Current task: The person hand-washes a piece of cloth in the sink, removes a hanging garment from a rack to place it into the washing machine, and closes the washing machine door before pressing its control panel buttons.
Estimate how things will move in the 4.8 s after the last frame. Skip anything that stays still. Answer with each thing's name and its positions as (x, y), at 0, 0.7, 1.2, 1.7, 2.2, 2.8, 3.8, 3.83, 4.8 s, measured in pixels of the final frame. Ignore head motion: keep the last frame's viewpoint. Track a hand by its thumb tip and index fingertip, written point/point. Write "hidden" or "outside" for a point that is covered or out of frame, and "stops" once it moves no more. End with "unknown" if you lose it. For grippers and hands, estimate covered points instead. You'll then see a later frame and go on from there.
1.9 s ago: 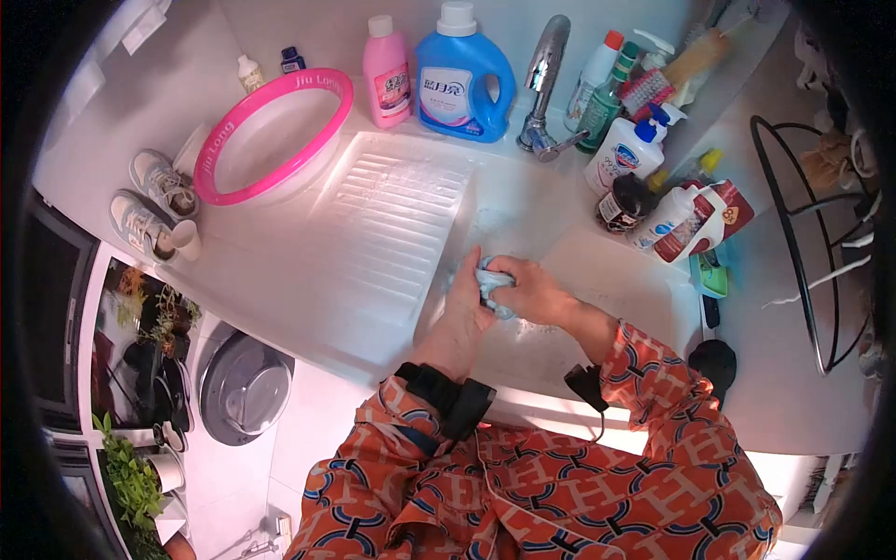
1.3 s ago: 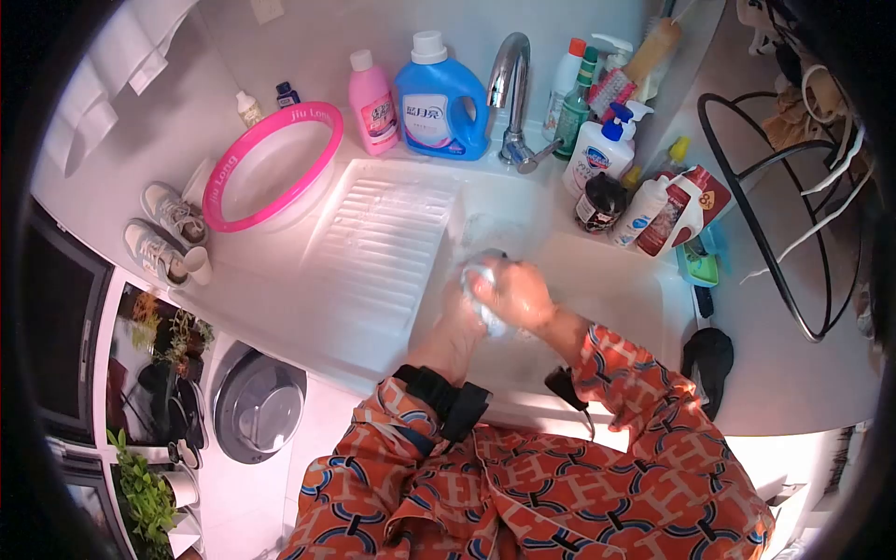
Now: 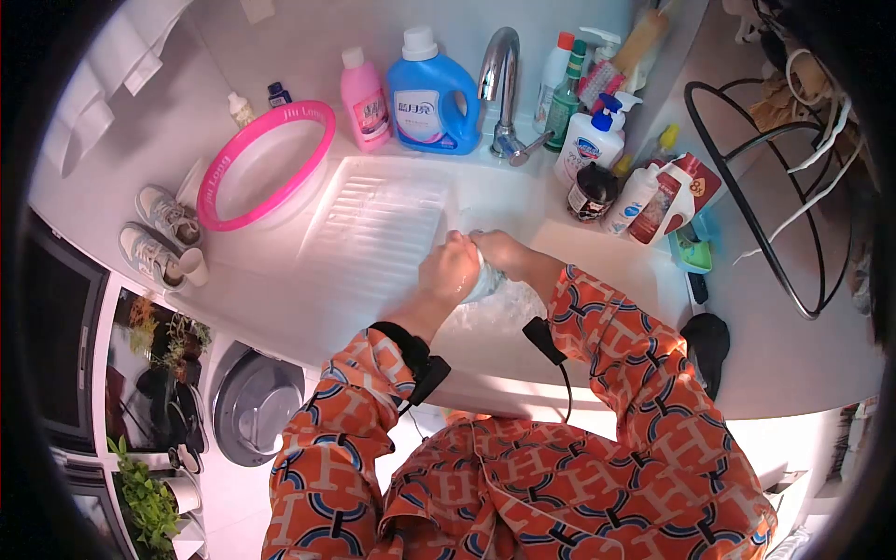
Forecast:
light blue and grey patterned cloth: (483, 277) (342, 286) (314, 304) (353, 323) (360, 324) (370, 287) (479, 277) (482, 281) (534, 316)
chrome gooseneck faucet: (503, 64) (504, 67) (501, 62) (491, 34) stops
left hand: (466, 240)/(455, 243) (298, 256)/(289, 262) (271, 296)/(290, 276) (303, 309)/(316, 305) (310, 308)/(316, 304) (321, 267)/(348, 260) (394, 188)/(364, 165) (398, 188)/(368, 166) (402, 177)/(371, 166)
right hand: (465, 234)/(467, 246) (520, 161)/(535, 155) (505, 97)/(503, 97) (429, 62)/(432, 72) (369, 190)/(379, 185) (373, 300)/(361, 249) (482, 294)/(519, 247) (484, 298)/(523, 252) (537, 341)/(579, 294)

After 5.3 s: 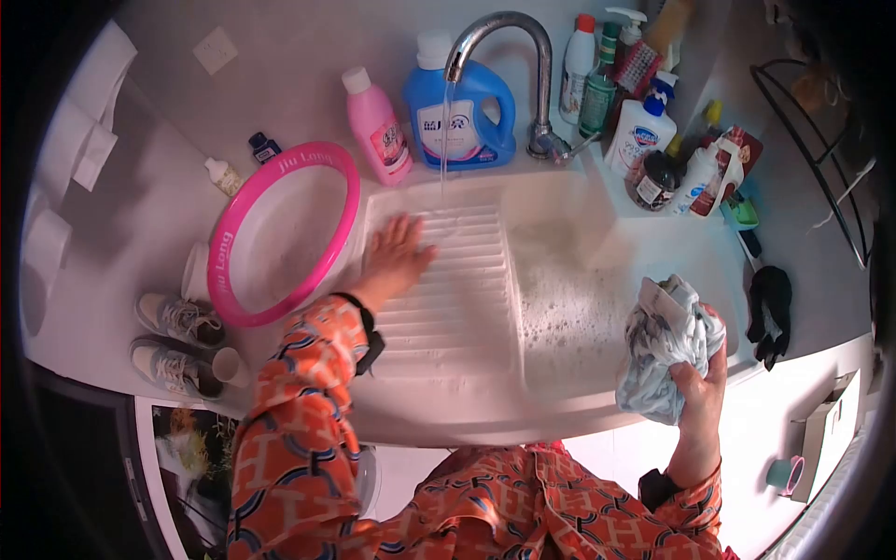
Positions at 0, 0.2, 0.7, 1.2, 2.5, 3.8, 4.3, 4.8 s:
light blue and grey patterned cloth: (666, 344) (649, 341) (466, 221) (446, 238) (467, 257) (445, 239) (458, 246) (454, 213)
left hand: (432, 252)/(419, 219) (439, 309)/(429, 269) (418, 248)/(403, 230) (450, 257)/(448, 222) (455, 278)/(436, 240) (437, 266)/(435, 224) (426, 223)/(416, 206) (451, 243)/(444, 207)
right hand: (680, 367)/(698, 309) (660, 368)/(676, 302) (484, 241)/(467, 182) (456, 259)/(459, 226) (454, 51)/(452, 55) (467, 266)/(464, 228) (481, 200)/(482, 192) (454, 243)/(454, 203)

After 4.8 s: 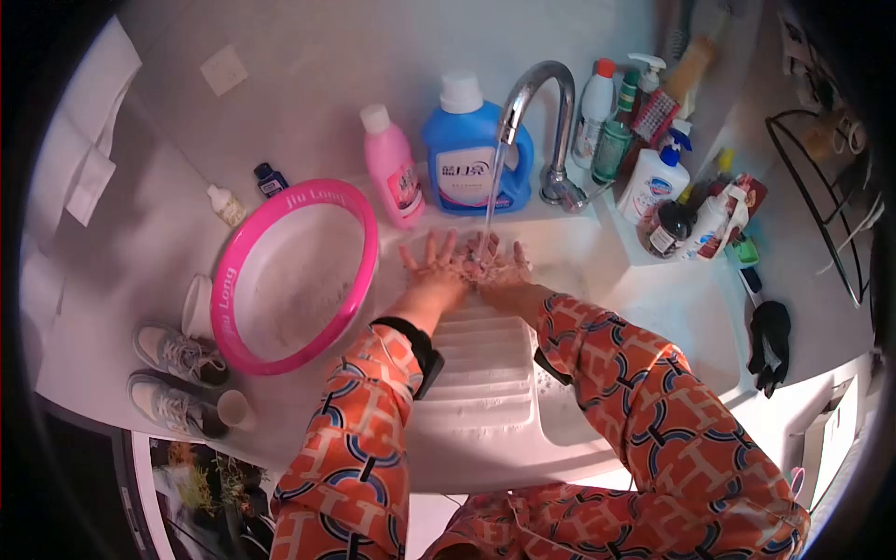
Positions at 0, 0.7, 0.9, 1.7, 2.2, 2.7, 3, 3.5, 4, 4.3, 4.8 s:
light blue and grey patterned cloth: (470, 260) (466, 294) (469, 273) (468, 256) (478, 297) (465, 298) (459, 290) (480, 328) (481, 313) stops
left hand: (467, 291)/(460, 254) (484, 333)/(475, 284) (485, 308)/(467, 257) (477, 282)/(469, 239) (483, 317)/(446, 300) (413, 299)/(422, 281) (406, 297)/(412, 275) (472, 372)/(466, 320) (487, 337)/(486, 292) stops
right hand: (471, 292)/(471, 250) (471, 320)/(475, 273) (466, 291)/(478, 252) (471, 271)/(478, 237) (493, 359)/(479, 343) (517, 275)/(513, 267) (532, 239)/(526, 235) (490, 367)/(482, 316) (483, 334)/(490, 284) stops

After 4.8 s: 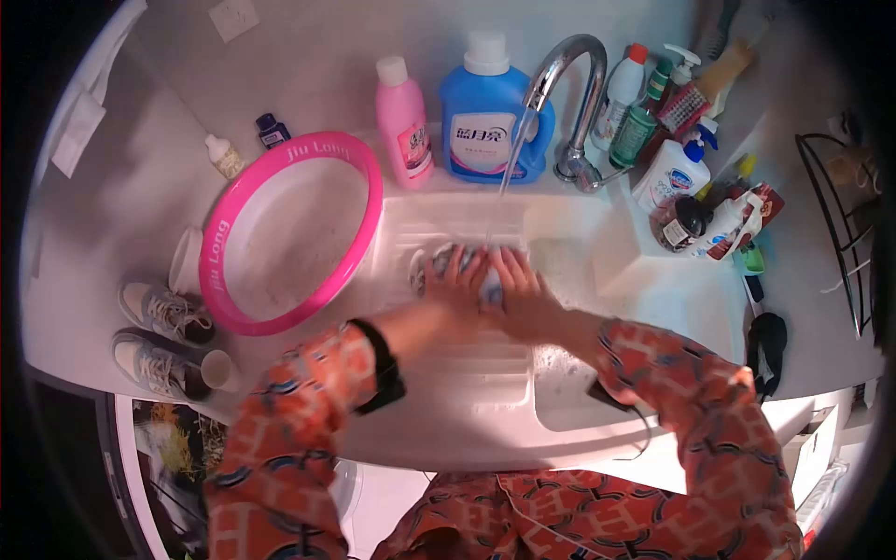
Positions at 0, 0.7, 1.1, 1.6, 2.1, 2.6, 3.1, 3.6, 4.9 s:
light blue and grey patterned cloth: (483, 280) (484, 257) (480, 286) (480, 257) (478, 267) (483, 255) (473, 282) (464, 270) (489, 248)
left hand: (490, 312)/(489, 261) (441, 252)/(437, 231) (464, 276)/(456, 242) (476, 263)/(462, 233) (482, 288)/(469, 248) (474, 261)/(455, 221) (482, 330)/(468, 285) (473, 287)/(469, 247) (492, 275)/(484, 226)
right hand: (482, 308)/(498, 254) (525, 261)/(533, 221) (483, 262)/(498, 231) (481, 262)/(492, 223) (477, 295)/(485, 241) (488, 281)/(510, 230) (489, 270)/(469, 251) (479, 296)/(483, 265) (484, 276)/(506, 227)

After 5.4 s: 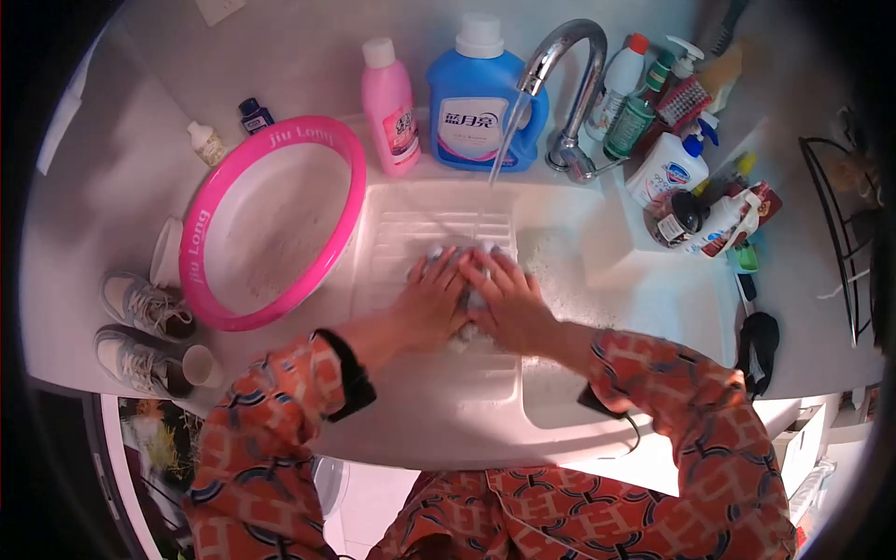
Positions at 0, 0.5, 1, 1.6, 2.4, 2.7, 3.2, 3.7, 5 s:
light blue and grey patterned cloth: (468, 291) (472, 255) (477, 236) (478, 257) (464, 260) (473, 238) (469, 237) (476, 239) (457, 236)
left hand: (467, 311)/(470, 262) (481, 286)/(471, 237) (470, 264)/(471, 217) (431, 235)/(411, 218) (480, 310)/(463, 249) (474, 271)/(462, 207) (481, 270)/(461, 208) (491, 271)/(466, 205) (451, 232)/(446, 198)
right hand: (471, 313)/(469, 267) (472, 275)/(468, 231) (464, 261)/(470, 213) (527, 212)/(519, 227) (463, 291)/(467, 243) (456, 258)/(452, 217) (464, 253)/(472, 210) (470, 246)/(474, 200) (453, 237)/(470, 199)

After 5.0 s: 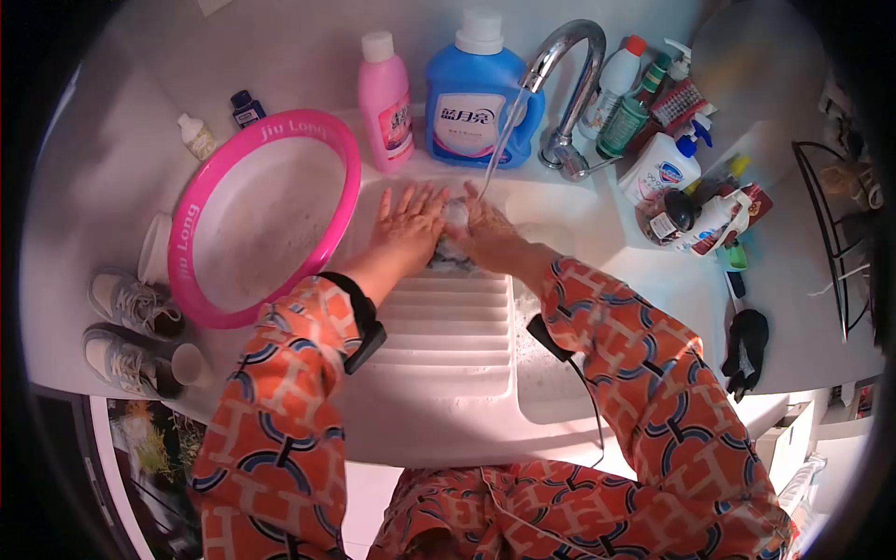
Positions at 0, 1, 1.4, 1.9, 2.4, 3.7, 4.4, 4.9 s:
light blue and grey patterned cloth: (451, 232) (457, 243) (462, 239) (462, 237) (455, 272) (464, 229) (446, 263) (453, 258)
left hand: (445, 228)/(440, 194) (476, 285)/(457, 214) (469, 260)/(448, 195) (470, 254)/(448, 212) (455, 281)/(439, 238) (482, 268)/(462, 208) (438, 217)/(433, 209) (465, 305)/(464, 251)
right hand: (447, 233)/(463, 195) (461, 267)/(451, 229) (459, 234)/(471, 194) (454, 217)/(459, 195) (462, 286)/(463, 246) (465, 254)/(456, 208) (471, 282)/(453, 259) (449, 278)/(464, 235)

